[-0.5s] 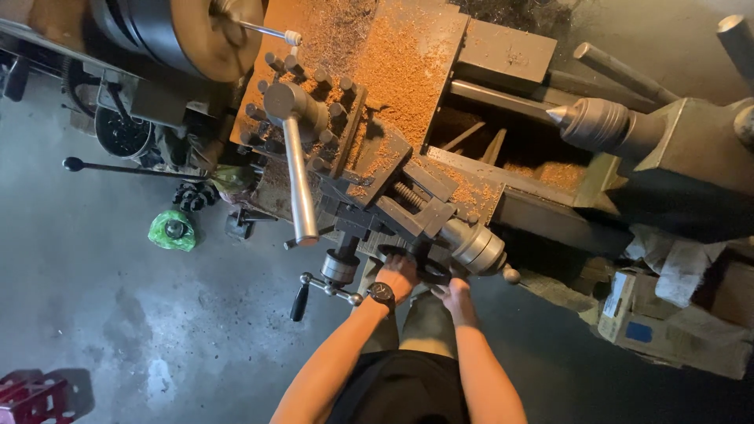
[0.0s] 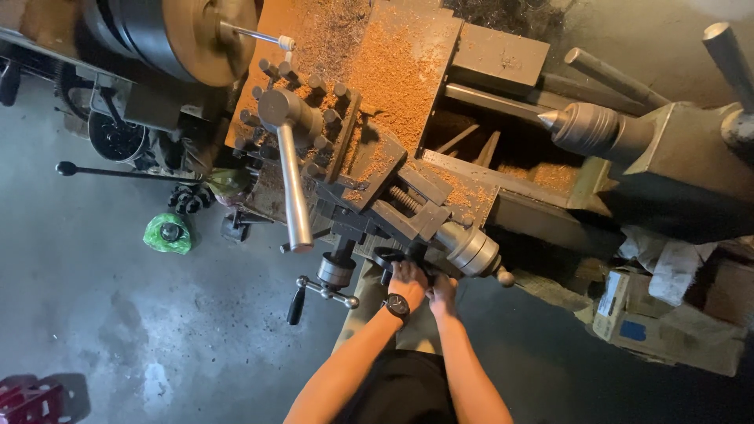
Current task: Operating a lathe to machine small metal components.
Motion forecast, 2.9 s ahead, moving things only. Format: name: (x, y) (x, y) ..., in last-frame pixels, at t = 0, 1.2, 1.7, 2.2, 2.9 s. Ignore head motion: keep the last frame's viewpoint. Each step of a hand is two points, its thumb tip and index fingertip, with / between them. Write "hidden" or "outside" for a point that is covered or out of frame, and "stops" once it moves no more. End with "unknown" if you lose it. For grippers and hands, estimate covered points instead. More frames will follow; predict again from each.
black carriage handwheel: (408, 269) (421, 269) (397, 257) stops
cross-slide ball crank with black handle: (325, 292) (325, 292) (325, 292) (328, 281) (314, 279)
lathe carriage with tool post: (342, 159) (342, 151) (345, 143) stops
small motor switch lever: (111, 106) hidden (116, 99) (132, 95) (132, 95)
left hand: (423, 282)/(416, 270) (185, 205)/(175, 202) (118, 110)/(110, 83) (199, 212)/(195, 208) (282, 242)/(286, 235)
right hand: (436, 271)/(433, 272) (453, 273)/(441, 265) (433, 312)/(434, 308) (375, 295)/(377, 287) (323, 273)/(328, 267)

